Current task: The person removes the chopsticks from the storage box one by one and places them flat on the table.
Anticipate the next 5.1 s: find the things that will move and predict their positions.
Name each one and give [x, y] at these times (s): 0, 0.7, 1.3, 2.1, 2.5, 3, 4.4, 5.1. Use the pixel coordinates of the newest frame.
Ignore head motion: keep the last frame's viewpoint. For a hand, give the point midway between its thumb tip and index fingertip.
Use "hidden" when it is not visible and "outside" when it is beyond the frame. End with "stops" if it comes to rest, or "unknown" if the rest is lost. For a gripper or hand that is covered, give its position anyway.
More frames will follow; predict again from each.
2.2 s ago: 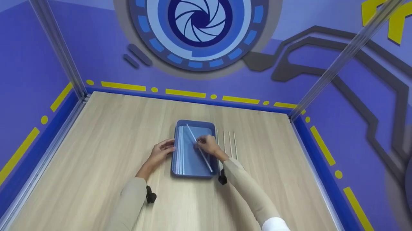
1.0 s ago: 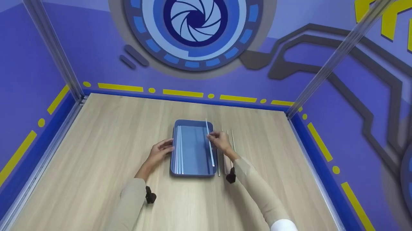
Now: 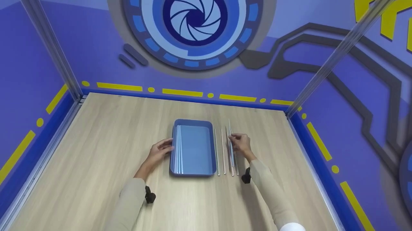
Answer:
pale green chopstick: [231, 143] [240, 151] stops
light blue chopstick: [182, 149] [182, 149] [182, 149] [182, 149] [182, 149] [182, 149] [184, 149] [193, 149]
right hand: [231, 138] [241, 146] [240, 146] [238, 138] [223, 130] [199, 134] [186, 144] [191, 145]

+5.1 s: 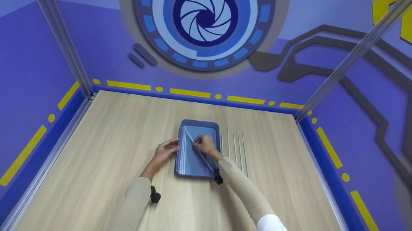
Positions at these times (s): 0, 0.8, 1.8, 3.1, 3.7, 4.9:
light blue chopstick: [199, 150] [199, 147] [215, 141] [247, 149] [252, 155] [250, 155]
right hand: [197, 146] [200, 143] [215, 136] [248, 144] [253, 149] [251, 146]

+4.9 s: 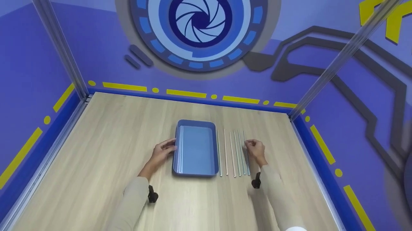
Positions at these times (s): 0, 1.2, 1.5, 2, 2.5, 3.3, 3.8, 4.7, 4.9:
light blue chopstick: [182, 150] [182, 150] [182, 150] [182, 150] [189, 150] [196, 149] [200, 147] [209, 145] [211, 145]
right hand: [247, 144] [198, 138] [189, 142] [186, 146] [190, 146] [195, 145] [199, 144] [210, 141] [212, 141]

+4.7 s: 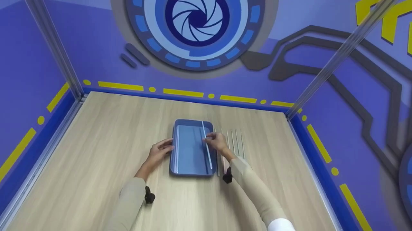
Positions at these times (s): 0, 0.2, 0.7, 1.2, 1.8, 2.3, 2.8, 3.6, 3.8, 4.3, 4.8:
light blue chopstick: [207, 145] [209, 145] [217, 145] [231, 149] [240, 151] [250, 153] [253, 156] [251, 154] stops
right hand: [207, 141] [209, 140] [217, 141] [229, 144] [240, 146] [249, 147] [253, 151] [250, 149] [250, 150] [250, 147] [233, 140]

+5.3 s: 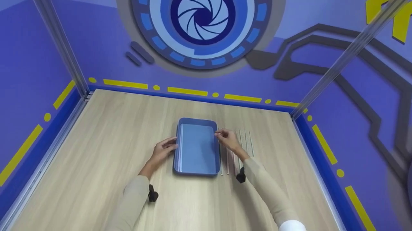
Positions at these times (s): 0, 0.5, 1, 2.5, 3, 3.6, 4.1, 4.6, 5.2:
pale lavender-blue chopstick: [182, 148] [182, 148] [181, 148] [199, 146] [202, 144] [208, 144] [213, 144] [221, 143] [235, 145]
right hand: [217, 137] [197, 140] [185, 142] [197, 143] [201, 140] [207, 139] [214, 139] [220, 139] [235, 140]

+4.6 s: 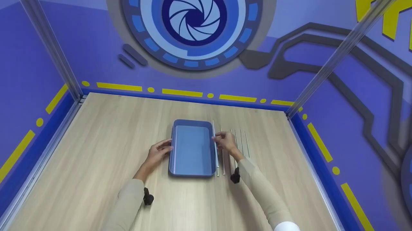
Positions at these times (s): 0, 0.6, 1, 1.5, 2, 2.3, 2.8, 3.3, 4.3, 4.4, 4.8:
pale lavender-blue chopstick: [216, 144] [230, 146] [243, 147] [254, 150] [255, 155] stops
right hand: [216, 139] [230, 140] [243, 141] [255, 145] [256, 150] [256, 150] [256, 148] [243, 139] [194, 140] [190, 142] [182, 143]

